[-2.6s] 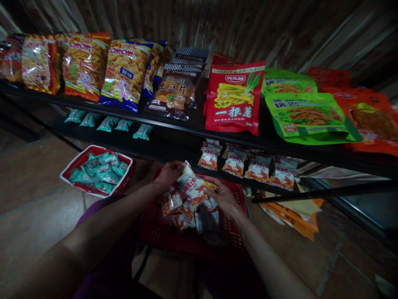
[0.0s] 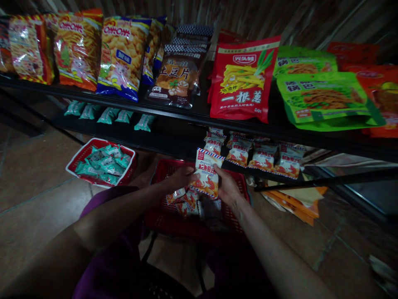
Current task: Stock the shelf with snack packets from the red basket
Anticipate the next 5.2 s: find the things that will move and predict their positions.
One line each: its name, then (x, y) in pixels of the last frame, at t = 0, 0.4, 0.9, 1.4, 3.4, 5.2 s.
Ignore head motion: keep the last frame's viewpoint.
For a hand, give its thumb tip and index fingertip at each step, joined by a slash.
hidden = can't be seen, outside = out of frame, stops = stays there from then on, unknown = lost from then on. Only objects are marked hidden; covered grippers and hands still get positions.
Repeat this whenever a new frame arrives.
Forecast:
white and orange snack packet: (207, 174) (208, 174) (210, 172) (208, 171) (191, 162) (198, 165)
left hand: (202, 177)/(200, 181) (201, 180)/(201, 180) (203, 182)/(202, 184) (201, 182)/(202, 180) (186, 154)/(190, 155) unknown
right hand: (211, 166)/(206, 165) (214, 167)/(208, 165) (217, 163)/(212, 164) (218, 161)/(210, 163) (203, 175)/(202, 175) (206, 173)/(202, 170)

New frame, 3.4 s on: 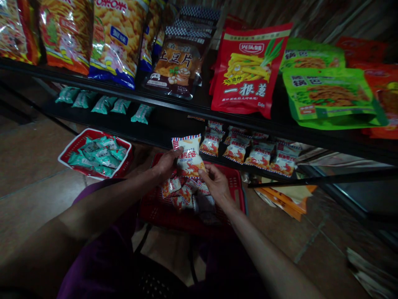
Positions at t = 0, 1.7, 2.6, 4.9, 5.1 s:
white and orange snack packet: (188, 156) (195, 160) (199, 158) (192, 157) (192, 156)
right hand: (200, 170)/(199, 170) (203, 168)/(199, 165) (202, 171)/(206, 156) (191, 174)/(198, 180) (192, 174)/(198, 181)

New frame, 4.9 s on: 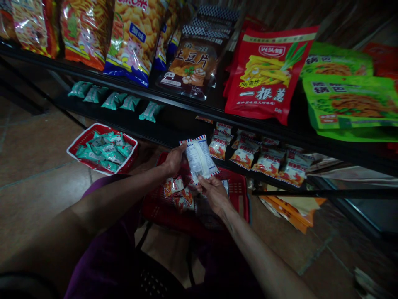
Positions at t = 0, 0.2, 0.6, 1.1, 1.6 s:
left hand: (186, 141)/(189, 152) (187, 141)/(191, 147) (198, 156)/(199, 153) (200, 161)/(199, 157) (189, 141)/(187, 138)

